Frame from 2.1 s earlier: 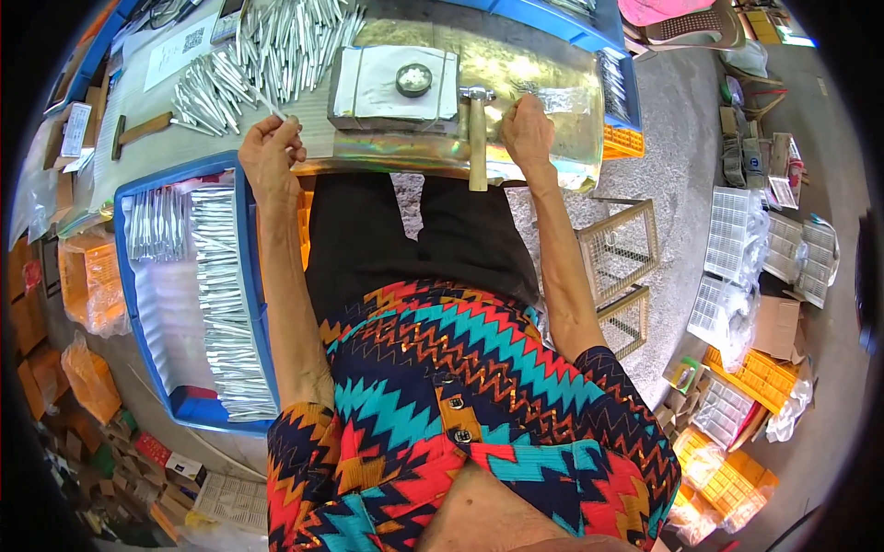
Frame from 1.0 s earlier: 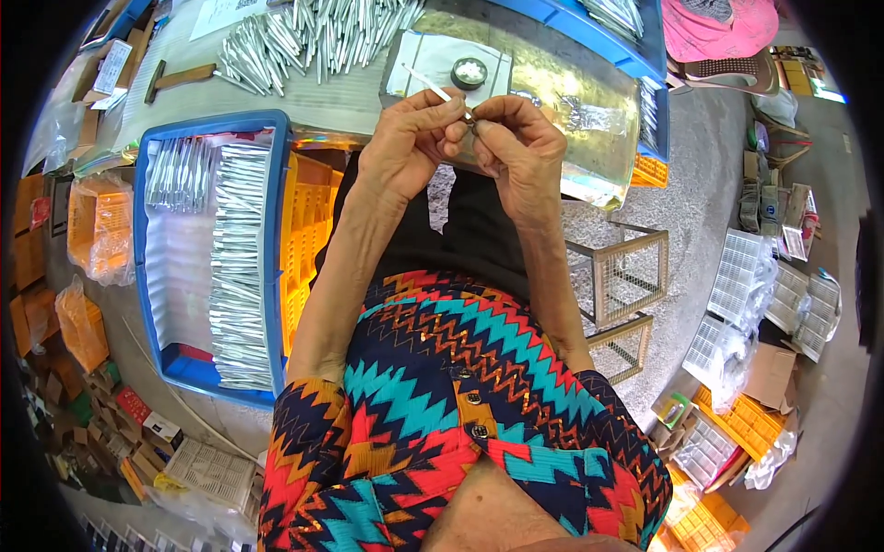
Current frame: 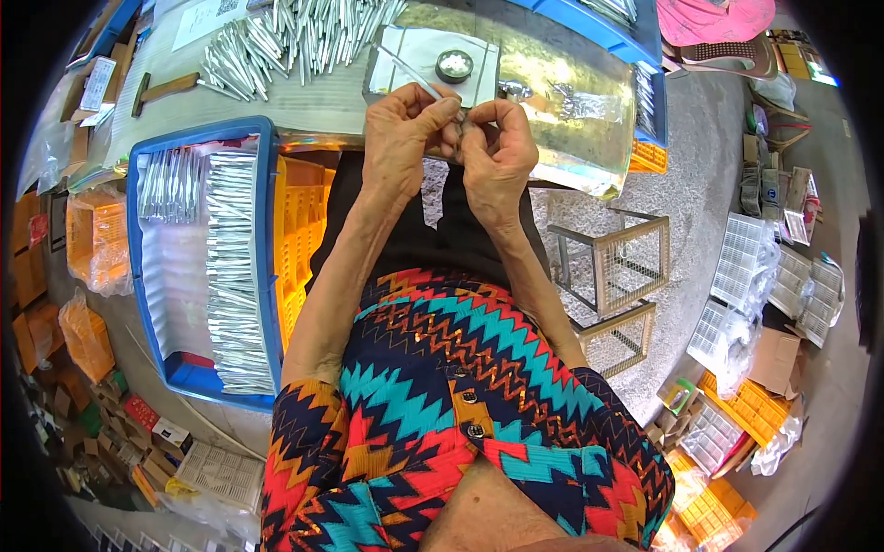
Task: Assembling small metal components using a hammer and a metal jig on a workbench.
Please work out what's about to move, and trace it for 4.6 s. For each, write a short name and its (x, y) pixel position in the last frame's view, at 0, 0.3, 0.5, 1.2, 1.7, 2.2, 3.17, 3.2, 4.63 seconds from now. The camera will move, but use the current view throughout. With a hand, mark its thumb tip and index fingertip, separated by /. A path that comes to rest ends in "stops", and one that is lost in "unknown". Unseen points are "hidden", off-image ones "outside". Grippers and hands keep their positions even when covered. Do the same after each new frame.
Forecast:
wooden-handled hammer with shiny head: (514, 92) (514, 92) (514, 92) (514, 92) (514, 92) (514, 92) (514, 92) (514, 92) (528, 111)
slim silver metal tube: (418, 79) (421, 75) (426, 74) (430, 34) (436, 14) (446, 14) (460, 18) (458, 18) (466, 38)
small metal clip: (463, 117) (467, 116) (471, 115) (451, 93) hidden hidden hidden hidden hidden
left hand: (452, 102)/(450, 100) (458, 97)/(452, 102) (462, 98)/(458, 103) (450, 55)/(450, 59) (450, 39)/(453, 44) (456, 40)/(458, 41) (464, 45)/(461, 44) stops
right hand: (468, 124)/(474, 115) (475, 122)/(483, 114) (481, 121)/(488, 111) (475, 99)/(477, 77) (510, 132)/(514, 114) (508, 154)/(507, 135) (480, 84)/(483, 65) (474, 79)/(477, 60) (528, 134)/(526, 137)

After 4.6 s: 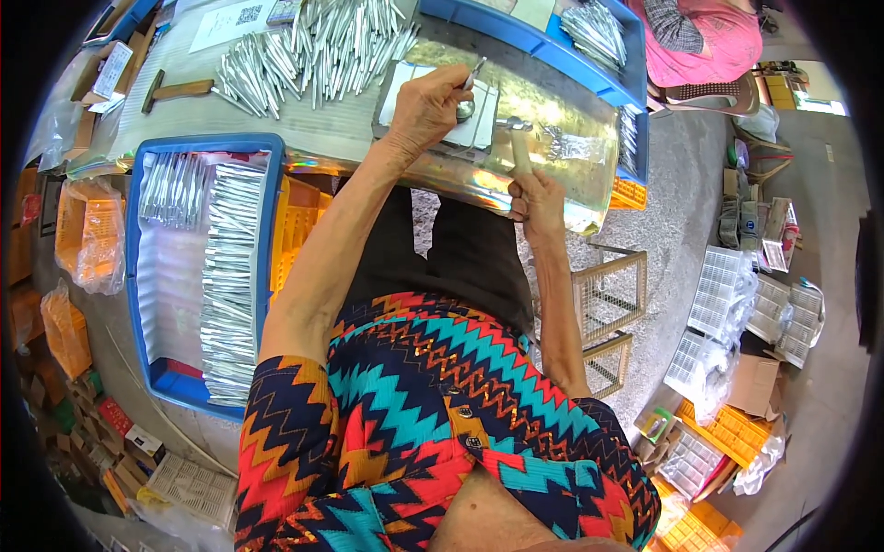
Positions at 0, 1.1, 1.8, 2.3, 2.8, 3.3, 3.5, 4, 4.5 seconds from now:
wooden-handled hammer with shiny head: (521, 152) (541, 80) (577, 85) (507, 156) (505, 167) stops
slim silver metal tube: (470, 79) (472, 79) (469, 79) (411, 54) (300, 102) (248, 197) (251, 193) hidden hidden
left hand: (467, 90)/(462, 84) (468, 93)/(463, 88) (468, 92)/(464, 82) (440, 68)/(442, 68) (328, 111)/(316, 96) (257, 186)/(254, 196) (260, 182)/(262, 195) (281, 120)/(276, 118) (310, 91)/(306, 88)
right hand: (518, 171)/(515, 174) (577, 139)/(595, 126) (573, 134)/(587, 141) (512, 167)/(498, 180) (517, 184)/(507, 197) (514, 188)/(502, 203) (514, 190)/(501, 203) (516, 193)/(504, 204) (518, 207)/(511, 209)

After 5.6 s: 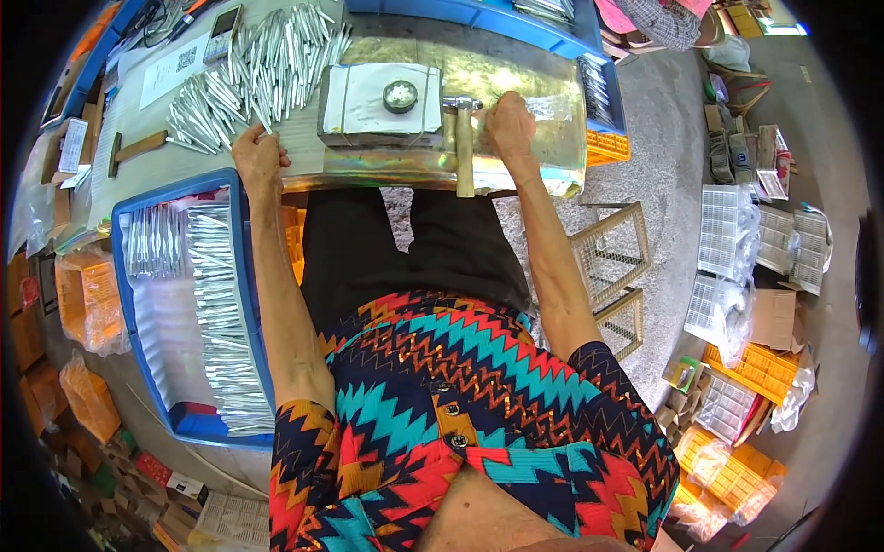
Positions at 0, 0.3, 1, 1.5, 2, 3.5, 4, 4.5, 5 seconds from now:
slim silver metal tube: (261, 119) (266, 123) (357, 126) (361, 135) (355, 135) (362, 101) (374, 79) (377, 48) (376, 47)
left hand: (275, 133)/(269, 125) (285, 133)/(278, 126) (376, 130)/(380, 127) (372, 135)/(376, 133) (380, 139)/(381, 134) (387, 123)/(394, 120) (392, 95)/(398, 98) (392, 69)/(398, 69) (393, 69)/(397, 71)
right hand: (496, 107)/(504, 108) (507, 110)/(509, 109) (423, 130)/(420, 130) (415, 140)/(412, 138) (408, 150)/(415, 148) (419, 158)/(403, 140) (433, 133)/(402, 109) (464, 149)/(444, 126) (488, 186)/(471, 167)

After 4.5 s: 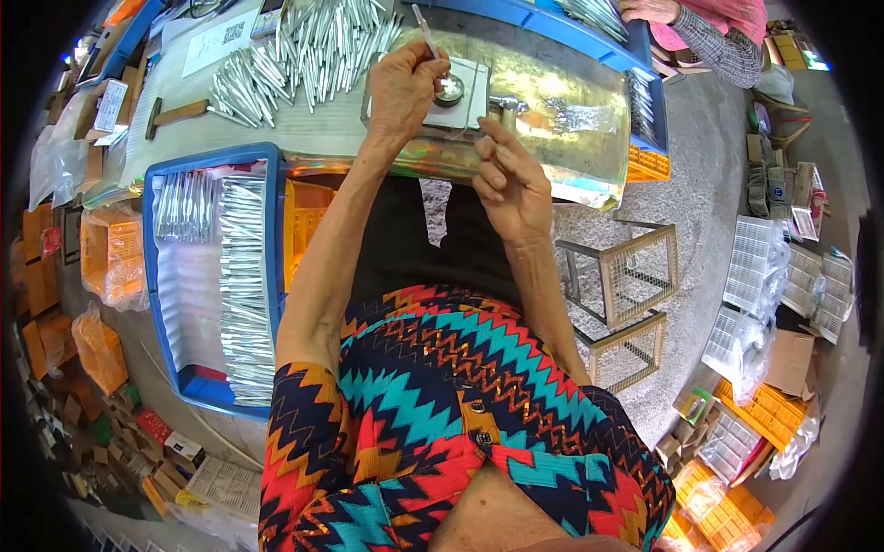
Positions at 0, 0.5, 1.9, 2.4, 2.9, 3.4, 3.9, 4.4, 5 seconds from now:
wooden-handled hammer with shiny head: (508, 124) (508, 124) (534, 43) (523, 53) (673, 41) (521, 56) (527, 119) (507, 136) (510, 138)
slim silver metal tube: (428, 39) (427, 38) (450, 69) (455, 64) (454, 63) (459, 62) (427, 53) (358, 70) (249, 204)
left hand: (442, 62)/(448, 62) (443, 61)/(447, 64) (456, 75)/(446, 70) (457, 75)/(447, 71) (456, 74)/(449, 70) (458, 76)/(451, 71) (441, 63)/(444, 61) (370, 69)/(370, 65) (255, 190)/(254, 201)
right hand: (507, 150)/(489, 124) (527, 189)/(512, 169) (551, 95)/(561, 89) (544, 102)/(565, 99) (628, 106)/(631, 77) (549, 102)/(569, 103) (531, 132)/(521, 150) (518, 153)/(518, 170) (525, 162)/(519, 171)

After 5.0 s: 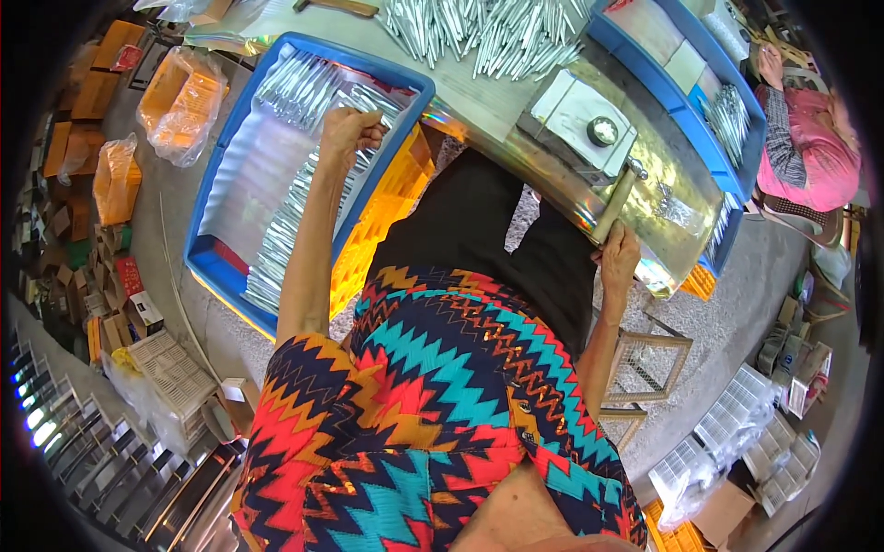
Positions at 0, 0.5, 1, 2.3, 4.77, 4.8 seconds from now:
slim silver metal tube: hidden hidden hidden (490, 44) (612, 126) (612, 126)
left hand: (380, 112)/(373, 121) (382, 111)/(376, 118) (439, 46)/(434, 41) (480, 59)/(495, 41) (616, 155)/(616, 166) (617, 155)/(616, 166)
right hand: (619, 223)/(608, 228) (615, 228)/(606, 234) (609, 240)/(603, 241) (646, 186)/(656, 189) (630, 167)/(628, 162) (629, 167)/(628, 163)

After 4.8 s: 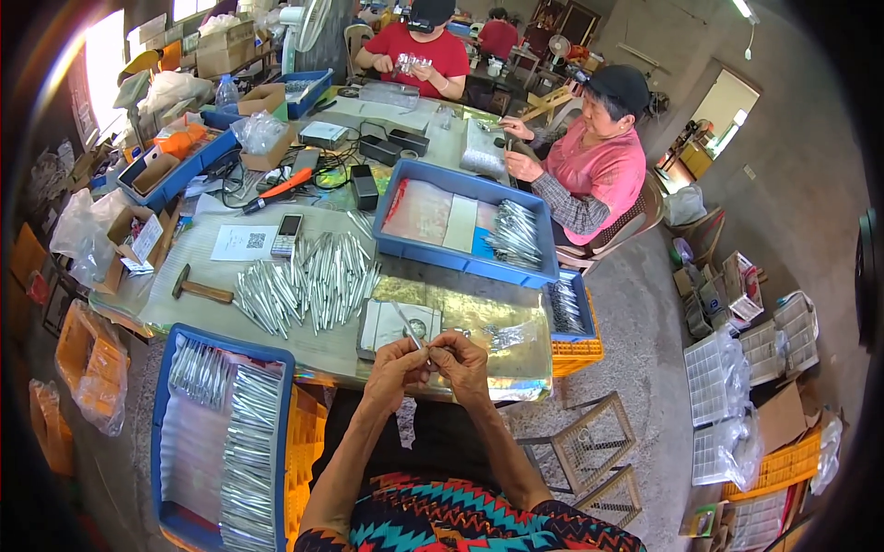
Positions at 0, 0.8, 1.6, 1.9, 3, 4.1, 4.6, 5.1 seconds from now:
wooden-handled hammer with shiny head: (460, 334) (460, 334) (460, 334) (460, 334) (460, 334) (460, 334) (457, 363) (470, 353)
slim silver metal tube: (410, 330) (392, 329) (398, 346) (394, 344) (402, 329) (400, 295) (411, 303) (416, 314)
left hand: (423, 347)/(428, 353) (407, 342)/(411, 336) (407, 350)/(412, 355) (409, 353)/(409, 360) (420, 346)/(419, 347) (411, 313)/(411, 311) (414, 317)/(414, 313) (418, 322)/(411, 317)
right hand: (433, 351)/(432, 348) (435, 357)/(431, 350) (431, 368)/(429, 358) (428, 372)/(426, 362) (431, 361)/(435, 353) (472, 388)/(474, 379) (459, 383)/(469, 380) (471, 364)/(468, 367)

